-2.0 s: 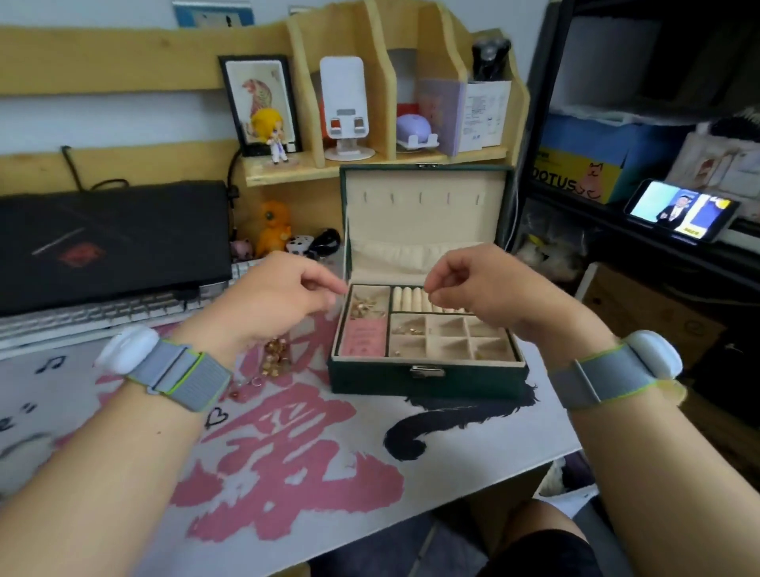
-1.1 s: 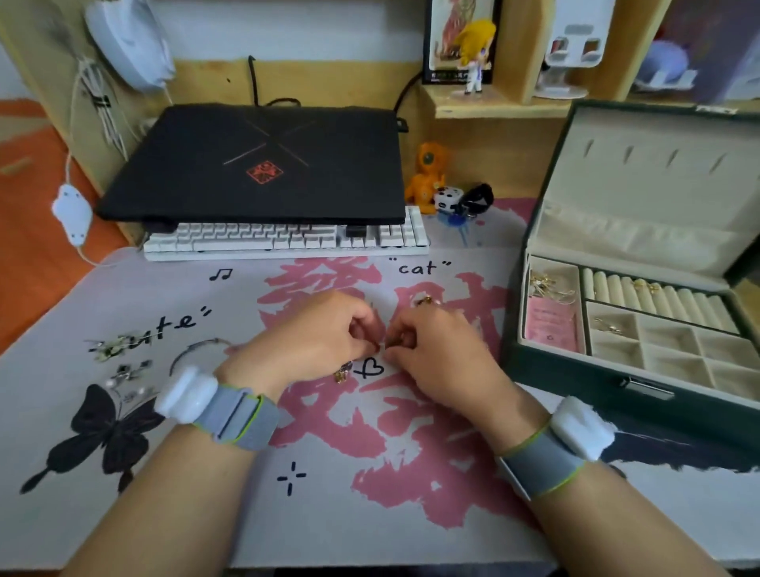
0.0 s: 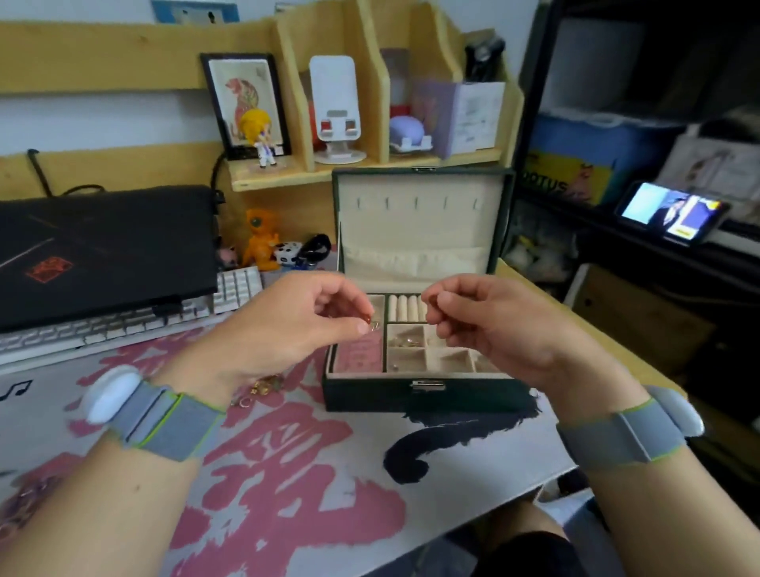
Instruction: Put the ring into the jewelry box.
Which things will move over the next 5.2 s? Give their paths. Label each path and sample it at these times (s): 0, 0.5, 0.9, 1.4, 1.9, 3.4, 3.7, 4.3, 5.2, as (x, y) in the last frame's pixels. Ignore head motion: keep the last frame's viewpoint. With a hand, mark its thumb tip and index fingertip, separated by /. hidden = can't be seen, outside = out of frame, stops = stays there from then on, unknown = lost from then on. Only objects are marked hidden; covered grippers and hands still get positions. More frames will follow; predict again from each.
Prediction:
red bead earring: (368, 320) (381, 336) (391, 348) stops
small silver ring: hidden hidden hidden hidden hidden (171, 352) (280, 298) hidden hidden
small silver ring: hidden hidden hidden hidden (210, 410) (243, 356) (364, 312) hidden hidden
left hand: (366, 329)/(372, 316) (418, 358)/(410, 352) (349, 325)/(363, 323) (170, 371)/(183, 369) (191, 365)/(209, 363) (172, 365)/(176, 362) (282, 303)/(282, 308) (443, 355)/(446, 354) (246, 316)/(259, 329)
right hand: (440, 299)/(422, 305) (421, 338)/(416, 344) (415, 344)/(400, 352) (235, 403)/(217, 409) (227, 402)/(236, 408) (267, 351)/(250, 352) (374, 315)/(364, 315) (453, 345)/(456, 347) (346, 322)/(329, 329)

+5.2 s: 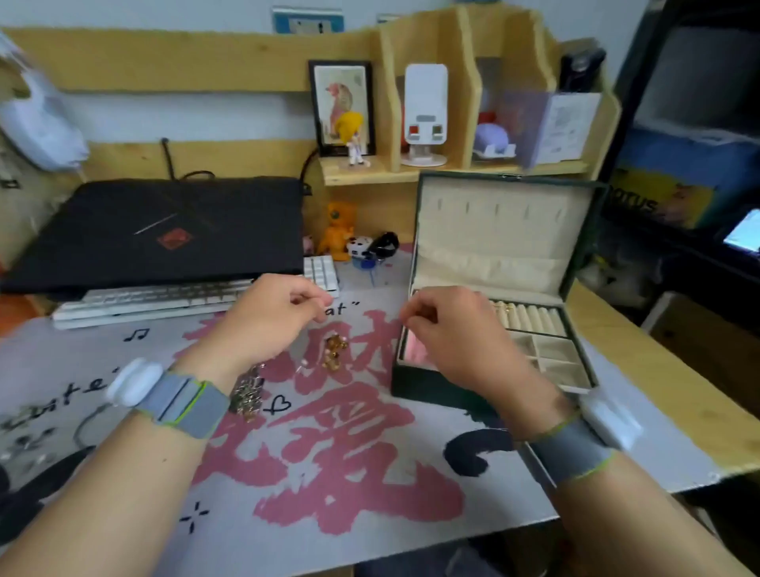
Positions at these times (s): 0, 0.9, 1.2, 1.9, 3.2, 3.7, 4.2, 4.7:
green jewelry box: (496, 300) (496, 300) (496, 300) (496, 300) (496, 300) (512, 293) (467, 287) (467, 287)
gold earring: hidden (324, 359) (326, 366) (322, 355) hidden (496, 318) stops
gold earring: hidden hidden (342, 365) (346, 349) hidden (506, 319) stops
left hand: (326, 299)/(337, 311) (313, 343)/(325, 345) (320, 367)/(332, 354) (315, 350)/(320, 352) (517, 314)/(520, 318) (398, 315)/(400, 327) (315, 308)/(318, 321) (294, 332)/(301, 349)
right hand: (418, 315)/(401, 320) (338, 314)/(336, 318) (336, 362)/(339, 355) (346, 346)/(347, 350) (538, 321)/(530, 328) (579, 344)/(565, 340) (499, 301)/(495, 280) (388, 317)/(380, 305)

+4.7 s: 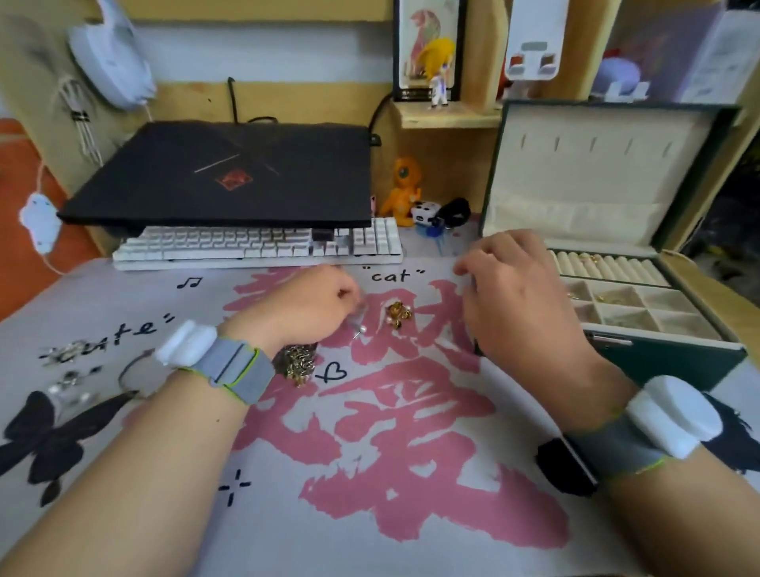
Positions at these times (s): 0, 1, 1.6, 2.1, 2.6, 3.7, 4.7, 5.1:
pearl stud earring: (359, 333) (353, 292) (365, 281) (377, 271) (371, 267) (367, 323) stops
pearl stud earring: hidden hidden hidden (394, 271) (397, 267) (433, 256) (609, 225) (586, 249)
pearl stud earring: hidden hidden hidden hidden hidden hidden (583, 220) (576, 247)
left hand: (361, 292)/(368, 312) (353, 296)/(359, 293) (346, 275)/(349, 267) (380, 283)/(384, 258) (374, 277)/(381, 257) (402, 294)/(387, 292) (577, 225)/(581, 223) (573, 253)/(577, 246)
right hand: (477, 284)/(467, 270) (394, 314)/(388, 304) (388, 295)/(384, 294) (394, 276)/(402, 237) (395, 272)/(390, 250) (432, 254)/(426, 254) (609, 228)/(608, 223) (584, 255)/(585, 246)

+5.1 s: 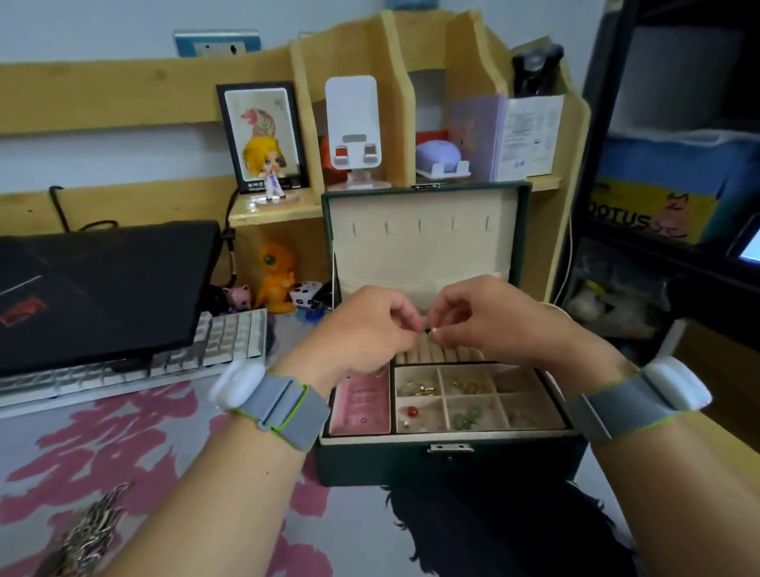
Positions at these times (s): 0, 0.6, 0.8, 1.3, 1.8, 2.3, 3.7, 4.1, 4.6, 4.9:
pearl stud earring: (432, 332) (433, 347) (434, 347) (429, 352) stops
pearl stud earring: (423, 331) (423, 347) (421, 347) (421, 349) stops
left hand: (421, 338)/(424, 330) (427, 351)/(420, 345) (424, 354)/(418, 349) (424, 352)/(422, 349) (423, 346)/(419, 349) (423, 348)/(423, 350) (421, 349)/(424, 352) (425, 341)/(423, 351) (422, 329)/(422, 342) (347, 283)/(352, 299)
right hand: (432, 338)/(429, 330) (431, 353)/(428, 344) (433, 353)/(429, 345) (430, 350)/(425, 347) (433, 350)/(423, 346) (433, 352)/(427, 353) (439, 346)/(425, 332) (441, 343)/(432, 341) (440, 348)/(431, 348) (379, 320)/(365, 321)

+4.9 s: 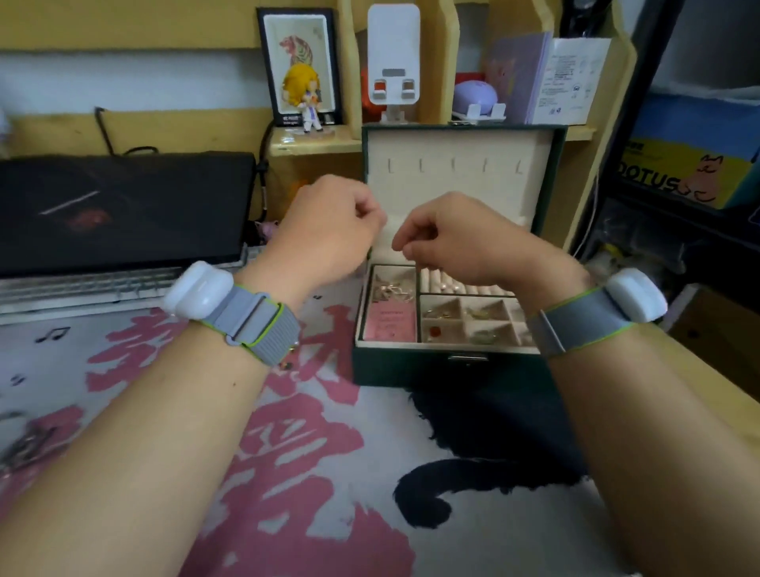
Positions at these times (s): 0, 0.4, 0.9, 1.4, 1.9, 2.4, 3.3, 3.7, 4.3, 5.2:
pearl stud earring: hidden hidden hidden (215, 330) (347, 233) (442, 259) (444, 273) (443, 275) (441, 278) (445, 273)
pearl stud earring: hidden hidden hidden (265, 305) (401, 223) (459, 268) (453, 275) (453, 276) (452, 278) (455, 273)
left hand: (385, 211)/(388, 227) (201, 292)/(212, 307) (237, 360)/(250, 356) (223, 325)/(234, 319) (353, 228)/(362, 225) (442, 253)/(447, 256) (448, 263)/(452, 268) (448, 275)/(449, 276) (445, 271)/(450, 270) (385, 226)/(399, 227)
right hand: (410, 248)/(397, 249) (274, 314)/(250, 317) (305, 338)/(289, 339) (284, 295)/(268, 294) (415, 220)/(400, 217) (459, 273)/(453, 270) (453, 278)/(447, 274) (457, 273)/(447, 273) (457, 274)/(452, 277) (445, 248)/(436, 247)

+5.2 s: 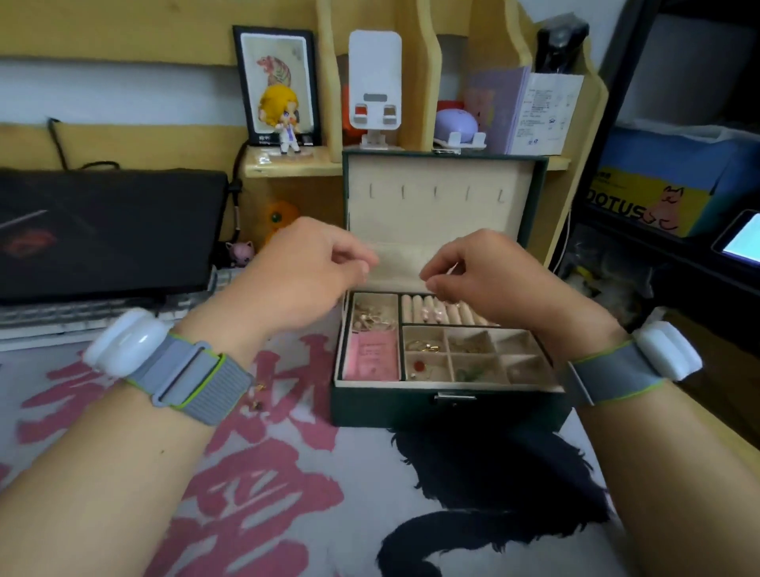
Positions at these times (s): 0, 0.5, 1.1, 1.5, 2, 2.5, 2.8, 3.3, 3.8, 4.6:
dark green stud earring: hidden hidden hidden (254, 385) (247, 362) (239, 337) (241, 340) (214, 334) (413, 253) (420, 298)
dark green stud earring: hidden hidden hidden hidden hidden (265, 317) (247, 328) (252, 325) (454, 257) (427, 299)
left hand: (361, 258)/(376, 259) (172, 358)/(194, 361) (194, 376)/(216, 368) (257, 380)/(267, 359) (254, 374)/(264, 369) (230, 338)/(239, 328) (232, 344)/(243, 323) (225, 342)/(217, 330) (412, 264)/(411, 252) (423, 305)/(424, 295)
right hand: (424, 280)/(415, 279) (253, 364)/(230, 367) (242, 366)/(240, 376) (278, 291)/(284, 301) (259, 302)/(265, 315) (267, 303)/(263, 310) (251, 317)/(246, 315) (253, 320)/(252, 318) (455, 262)/(451, 260) (428, 298)/(421, 296)

